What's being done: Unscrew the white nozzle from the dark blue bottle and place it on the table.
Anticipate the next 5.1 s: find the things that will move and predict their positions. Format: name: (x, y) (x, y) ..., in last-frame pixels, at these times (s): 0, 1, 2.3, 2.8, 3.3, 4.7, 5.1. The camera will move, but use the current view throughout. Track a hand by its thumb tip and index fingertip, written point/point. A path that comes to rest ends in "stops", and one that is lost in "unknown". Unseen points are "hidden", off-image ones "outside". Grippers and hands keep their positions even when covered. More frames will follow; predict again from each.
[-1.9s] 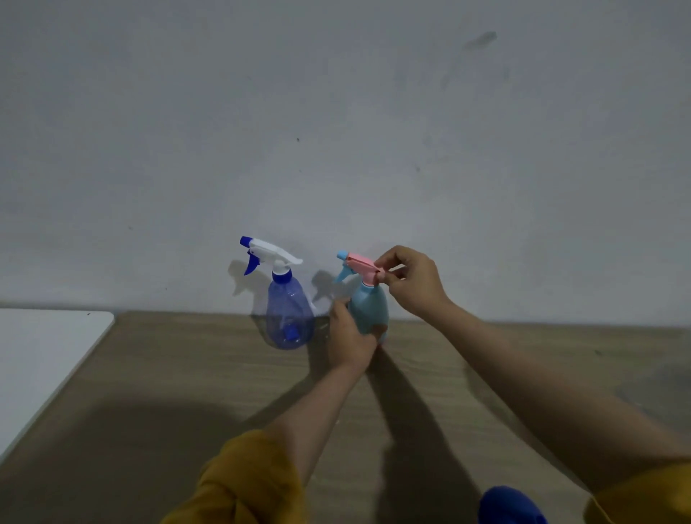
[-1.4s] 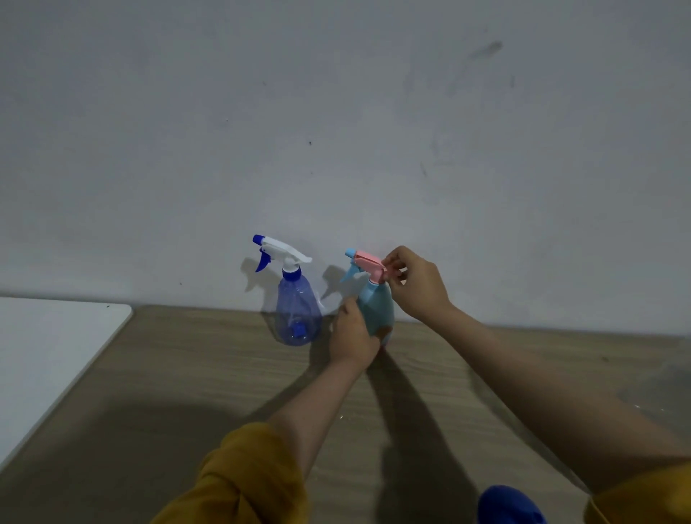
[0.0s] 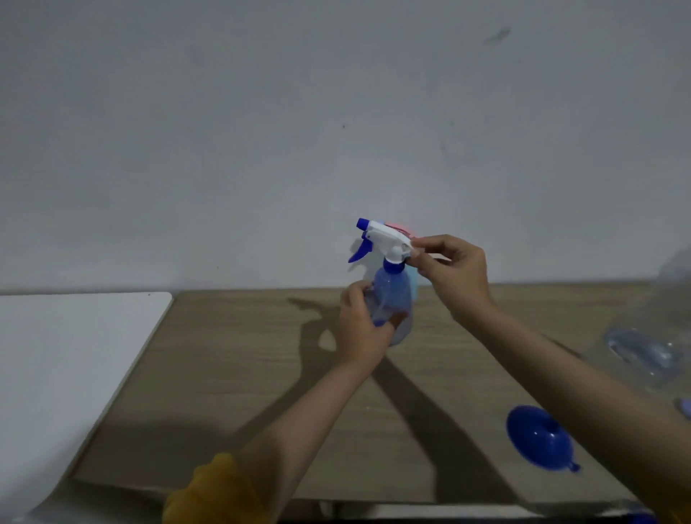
dark blue translucent bottle: (391, 305) (471, 373) (470, 375) (469, 372) (468, 368) (460, 370) (461, 370)
white spray nozzle with blue trigger: (387, 240) (480, 315) (489, 325) (489, 323) (490, 325) (509, 350) (511, 364)
left hand: (402, 312)/(373, 289) (479, 392)/(459, 361) (488, 386)/(462, 365) unknown
right hand: (409, 253)/(411, 246) (472, 343)/(491, 334) (469, 344)/(496, 332) (467, 344)/(491, 333) (476, 349)/(489, 328) (525, 361)/(516, 356) (515, 362)/(515, 356)

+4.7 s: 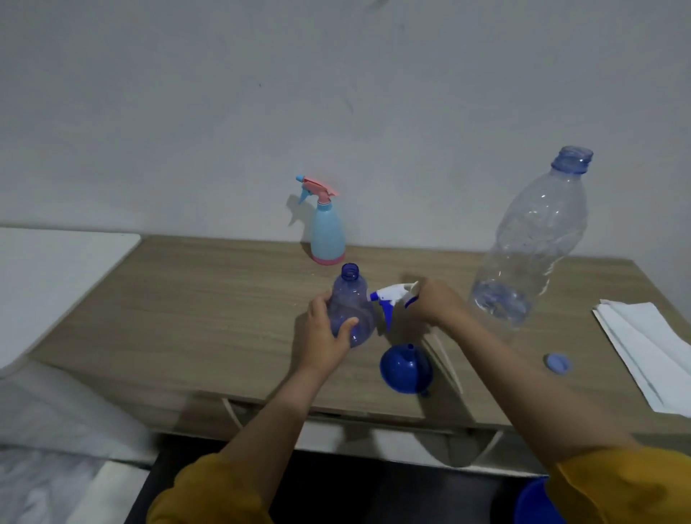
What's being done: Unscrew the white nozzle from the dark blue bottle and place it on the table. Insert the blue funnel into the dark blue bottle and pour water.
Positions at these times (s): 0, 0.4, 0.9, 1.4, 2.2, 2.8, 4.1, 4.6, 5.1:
dark blue translucent bottle: (350, 308) (350, 307) (350, 306) (350, 307) (351, 309) (353, 308) (365, 313) (357, 314) (356, 314)
blue funnel: (406, 367) (406, 367) (400, 361) (381, 249) (350, 253) (349, 254) (354, 251) stops
large clear water bottle: (533, 240) (533, 240) (533, 240) (533, 240) (533, 240) (533, 240) (499, 246) (508, 313) (515, 310)
left hand: (354, 321)/(332, 295) (355, 319)/(332, 295) (354, 320)/(330, 294) (351, 320)/(331, 295) (351, 320)/(333, 298) (374, 317)/(341, 298) (391, 250)/(327, 234) (385, 264)/(343, 242) (382, 262)/(341, 236)
right hand: (405, 305)/(405, 303) (395, 304)/(403, 302) (398, 379)/(388, 337) (383, 259)/(408, 233) (347, 271)/(373, 241) (402, 279)/(423, 243) (473, 222)/(524, 144) (439, 270)/(413, 199) (430, 277)/(388, 219)

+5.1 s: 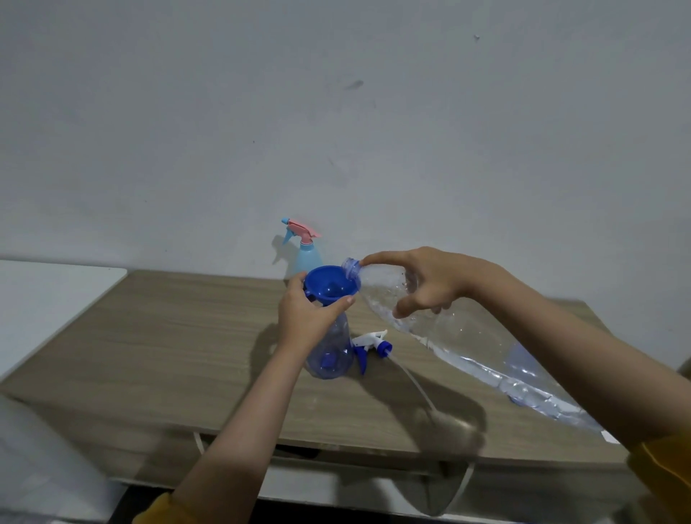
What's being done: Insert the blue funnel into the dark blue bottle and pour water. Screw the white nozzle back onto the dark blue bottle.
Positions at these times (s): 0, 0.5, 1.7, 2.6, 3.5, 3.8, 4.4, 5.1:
white spray nozzle with blue trigger: (370, 341) (370, 341) (370, 341) (370, 341) (370, 341) (370, 341) (370, 341) (369, 323)
blue funnel: (330, 285) (330, 285) (330, 287) (330, 287) (378, 308) (380, 383) (365, 396) (365, 398)
large clear water bottle: (470, 340) (468, 336) (457, 291) (460, 284) stops
left hand: (354, 296)/(318, 272) (354, 296)/(319, 271) (352, 298)/(317, 274) (347, 311)/(295, 281) (340, 336)/(326, 316) (342, 334)/(325, 313) stops
right hand: (395, 309)/(359, 258) (399, 311)/(356, 268) (422, 260)/(436, 188) (392, 287)/(407, 248) (371, 328)/(384, 291) (361, 396)/(382, 369) (375, 391)/(392, 367) (377, 329)/(383, 315)

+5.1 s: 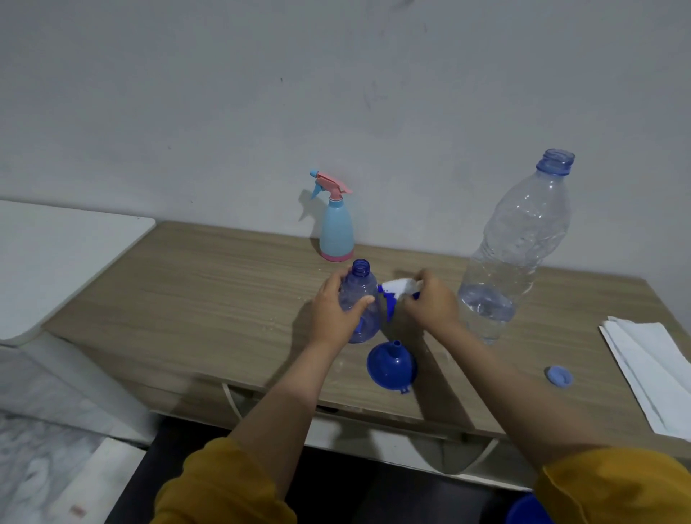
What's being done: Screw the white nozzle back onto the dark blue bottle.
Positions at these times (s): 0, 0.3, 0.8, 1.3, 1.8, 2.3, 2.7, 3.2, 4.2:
white spray nozzle with blue trigger: (399, 288) (413, 197) (407, 119) (359, 229) (357, 243) (364, 244) (364, 245) (359, 244) (358, 244)
left hand: (372, 298)/(354, 273) (371, 299)/(354, 274) (370, 298)/(353, 273) (372, 298)/(352, 271) (362, 297)/(354, 274) (362, 299)/(352, 275) (359, 298)/(351, 277) (358, 299)/(348, 279) (351, 303)/(342, 277)
right hand: (408, 295)/(414, 281) (426, 216)/(432, 178) (407, 154)/(428, 120) (361, 256)/(372, 230) (346, 275)/(369, 244) (351, 275)/(354, 261) (349, 272)/(361, 262) (346, 271)/(356, 258) (343, 266)/(381, 251)

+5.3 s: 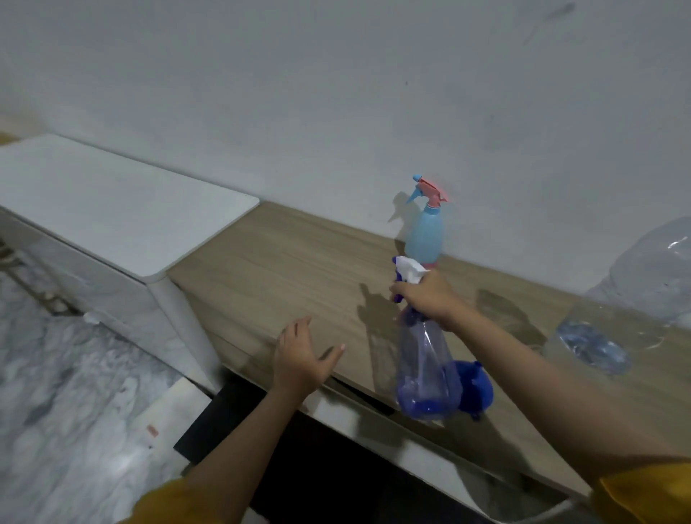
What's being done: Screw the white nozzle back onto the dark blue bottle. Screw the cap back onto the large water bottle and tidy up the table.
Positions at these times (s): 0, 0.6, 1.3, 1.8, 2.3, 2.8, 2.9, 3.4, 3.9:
dark blue translucent bottle: (426, 367) (397, 408) (438, 401) (381, 303) (353, 240) (377, 217) (378, 218) (375, 217) (375, 222)
white spray nozzle with blue trigger: (409, 270) (353, 318) (404, 311) (387, 214) (355, 170) (371, 166) stops
left hand: (342, 342)/(306, 325) (315, 349)/(270, 320) (336, 345)/(297, 312) (374, 300)/(360, 266) (352, 251)/(342, 220) (375, 217)/(364, 212) (385, 222)/(366, 213) (386, 233)/(363, 214) (514, 287)/(489, 266)
right hand: (395, 289)/(397, 294) (353, 340)/(347, 343) (403, 330)/(401, 330) (368, 206)/(381, 203) (355, 170)/(357, 160) (373, 173)/(373, 158) (376, 173)/(375, 157) (379, 189)/(385, 167) (544, 378)/(543, 370)

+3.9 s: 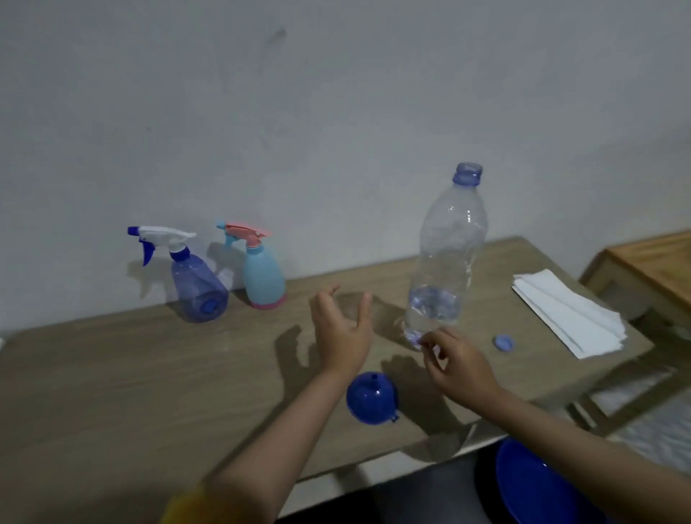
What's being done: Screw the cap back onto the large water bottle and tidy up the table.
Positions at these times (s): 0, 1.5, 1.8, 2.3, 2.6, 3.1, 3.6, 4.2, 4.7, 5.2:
blue funnel: (373, 398) (373, 398) (373, 398) (373, 398) (373, 398) (373, 398) (373, 398) (373, 398) (375, 391) (338, 292)
large clear water bottle: (445, 257) (446, 260) (446, 261) (442, 262) (442, 263) (441, 262) (438, 262) (437, 259) (428, 251) (409, 203)
small blue bottle cap: (503, 342) (484, 168) (483, 171) (472, 172) (473, 173) (473, 174) (474, 175) (467, 176) (453, 170) (431, 124)
left hand: (370, 297)/(340, 286) (469, 254)/(431, 205) (471, 253)/(430, 209) (467, 254)/(426, 210) (467, 255)/(427, 208) (465, 256)/(424, 209) (464, 255)/(422, 211) (429, 363)/(369, 315) (401, 411)/(373, 373) (360, 295)/(336, 282)
right hand: (426, 353)/(422, 347) (467, 176)/(479, 175) (452, 179)/(473, 168) (462, 174)/(455, 160) (456, 177)/(461, 159) (452, 173)/(452, 172) (448, 173)/(450, 170) (441, 242)/(469, 206) (418, 303)/(447, 271) (395, 243)/(427, 220)

